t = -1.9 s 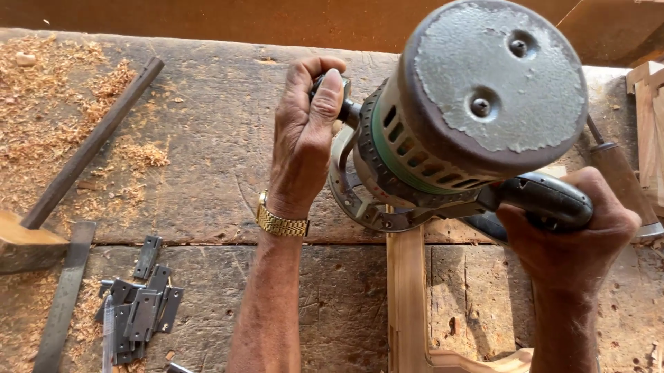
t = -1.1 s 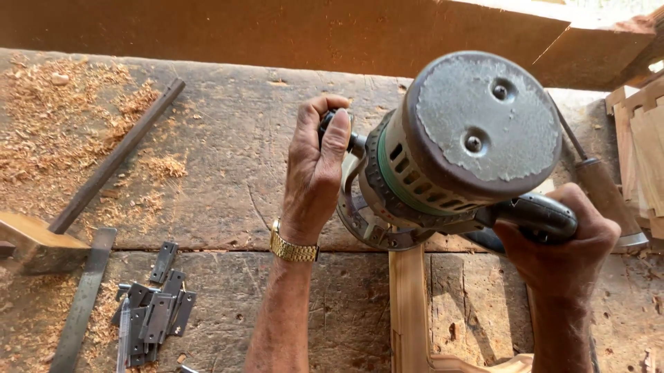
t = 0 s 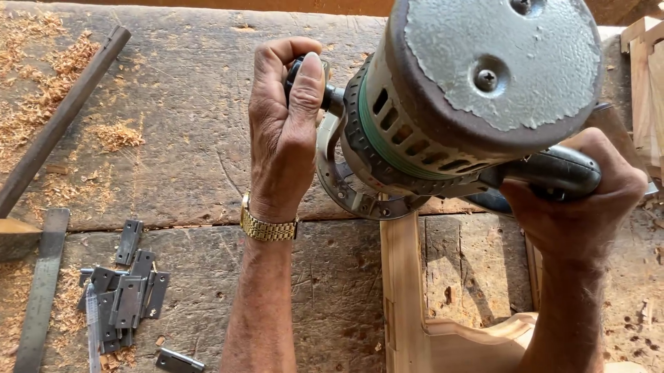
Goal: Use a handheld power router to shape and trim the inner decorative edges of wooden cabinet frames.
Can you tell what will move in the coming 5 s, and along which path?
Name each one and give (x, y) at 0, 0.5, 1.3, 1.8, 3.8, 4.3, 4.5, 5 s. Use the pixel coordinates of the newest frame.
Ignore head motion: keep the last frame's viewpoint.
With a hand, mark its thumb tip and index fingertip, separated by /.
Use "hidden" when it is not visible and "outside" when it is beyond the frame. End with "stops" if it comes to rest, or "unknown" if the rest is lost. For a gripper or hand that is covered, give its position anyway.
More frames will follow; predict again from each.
handheld power router: (446, 119) (441, 120) (438, 88) (447, 73) hidden hidden hidden hidden
left hand: (314, 67)/(318, 55) (309, 71)/(316, 58) (319, 16)/(333, 16) outside unknown
right hand: (496, 171)/(537, 151) (493, 177)/(533, 155) (499, 141)/(545, 147) (505, 140)/(552, 146) (462, 278)/(473, 266) unknown

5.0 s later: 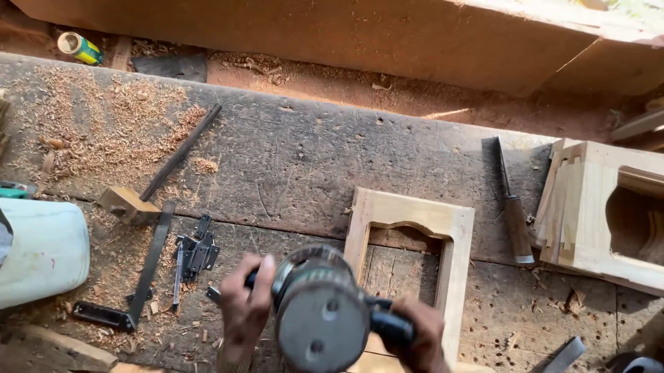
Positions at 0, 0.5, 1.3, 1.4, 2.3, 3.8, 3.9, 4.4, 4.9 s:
handheld power router: (320, 306) (331, 241) (358, 238) (356, 242) (360, 240) (338, 250) (335, 248) (343, 253) (342, 250)
left hand: (271, 264)/(274, 278) (270, 214)/(280, 226) (293, 234)/(299, 228) (294, 240)/(299, 240) (299, 241)/(301, 234) (300, 239)/(295, 242) (298, 240)/(292, 242) (308, 252)/(301, 239) (306, 251)/(301, 238)
right hand: (368, 315)/(382, 313) (390, 254)/(399, 241) (404, 234)/(415, 227) (399, 239)/(413, 234) (399, 240)/(415, 227) (392, 245)/(411, 248) (390, 245)/(410, 249) (399, 242)/(413, 245) (399, 248)/(417, 245)

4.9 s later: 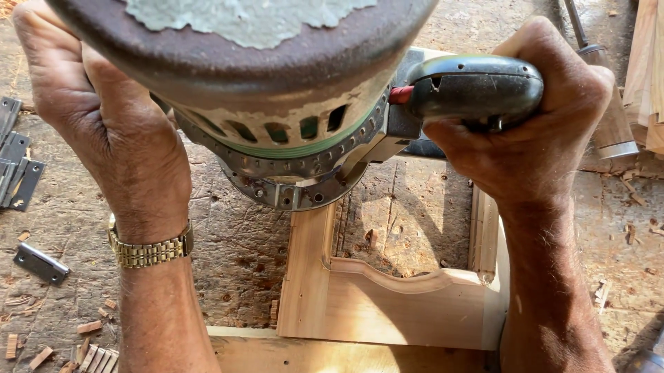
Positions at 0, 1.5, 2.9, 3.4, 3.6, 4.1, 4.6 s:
handheld power router: (275, 98) (268, 84) (270, 124) (260, 137) (256, 140) stops
left hand: (103, 36)/(119, 35) (52, 23)/(80, 31) outside/(16, 85) outside/(15, 113) outside/(5, 117) (5, 126)/(19, 120) (13, 128)/(31, 124)
right hand: (434, 117)/(486, 88) (401, 111)/(443, 86) (404, 151)/(449, 110) (400, 154)/(429, 107) (390, 149)/(425, 110) (388, 149)/(428, 113) (387, 147)/(430, 107)

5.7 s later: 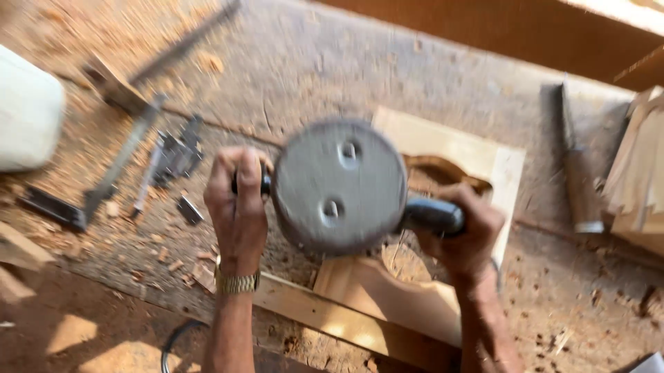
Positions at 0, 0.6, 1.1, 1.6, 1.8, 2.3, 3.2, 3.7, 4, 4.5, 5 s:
handheld power router: (337, 197) (125, 370) (159, 226) (184, 190) (177, 189) (191, 184) (195, 165) (191, 176) (193, 184) (177, 178) (185, 177)
left hand: (250, 155)/(266, 169) outside (88, 96)/(87, 127) (151, 89)/(162, 101) (148, 86)/(161, 104) (170, 83)/(172, 107) (160, 69)/(152, 92) (151, 84)/(148, 100) (161, 89)/(152, 103) (161, 72)/(150, 104) (181, 67)/(171, 104)
right hand: (411, 214)/(429, 202) outside (178, 264)/(214, 252) (190, 223)/(226, 220) (170, 228)/(220, 220) (328, 226)/(357, 215) (347, 228)/(346, 220) (339, 233)/(338, 223) (369, 157)/(360, 196) (331, 231)/(334, 229) (405, 210)/(393, 247)

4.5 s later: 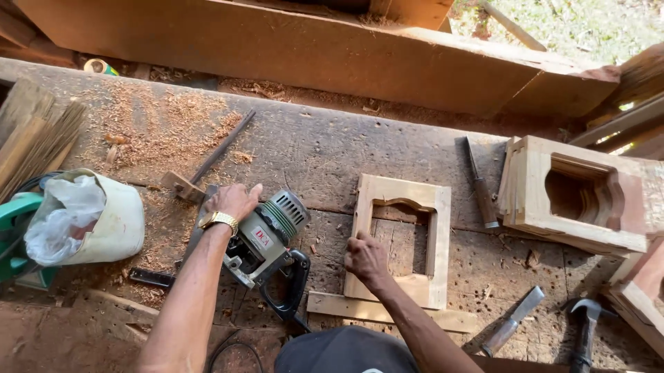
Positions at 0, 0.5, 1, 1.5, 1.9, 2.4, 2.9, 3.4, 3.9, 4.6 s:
light wooden cabinet frame: (399, 241) (399, 241) (403, 245) (426, 271) (445, 276) (454, 296) (484, 238) (473, 241) (449, 242) (413, 258)
left hand: (259, 189)/(247, 202) (263, 181)/(252, 197) (288, 204)/(271, 207) (401, 220)/(403, 200) (440, 237)/(440, 229) (415, 229)/(413, 231) (402, 285)/(386, 249) (393, 285)/(382, 275) (401, 275)/(386, 257) (390, 233)/(373, 222)
right hand: (352, 251)/(353, 249) (391, 236)/(387, 254) (360, 248)/(377, 238) (381, 299)/(394, 247) (392, 308)/(408, 252) (377, 324)/(399, 283) (395, 240)/(430, 210) (389, 242)/(425, 215) (388, 228)/(420, 214) (447, 260)/(504, 241)

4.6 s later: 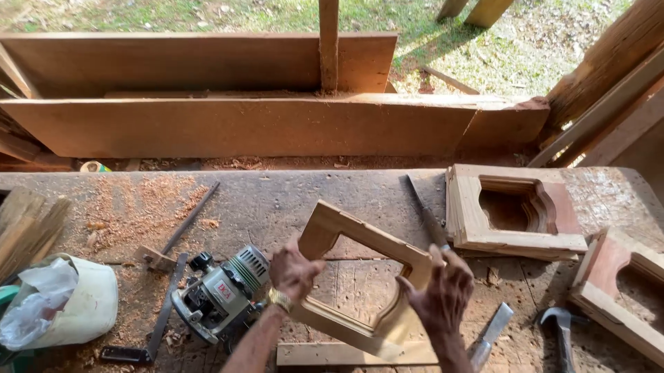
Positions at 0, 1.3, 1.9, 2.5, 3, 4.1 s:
handheld power router: (225, 292) (225, 292) (225, 292) (225, 292) (225, 292) (201, 343)
light wooden cabinet frame: (361, 280) (382, 268) (375, 266) (372, 263) (374, 268) (374, 268)
left hand: (325, 257)/(310, 250) (363, 310)/(353, 322) (370, 338)/(372, 334) (390, 345)/(369, 310) (253, 305)/(268, 309) (179, 304)/(185, 302)
right hand: (394, 276)/(435, 245) (403, 272)/(431, 257) (395, 253)/(415, 242) (393, 255)/(411, 239) (394, 290)/(395, 274) outside/(261, 344)

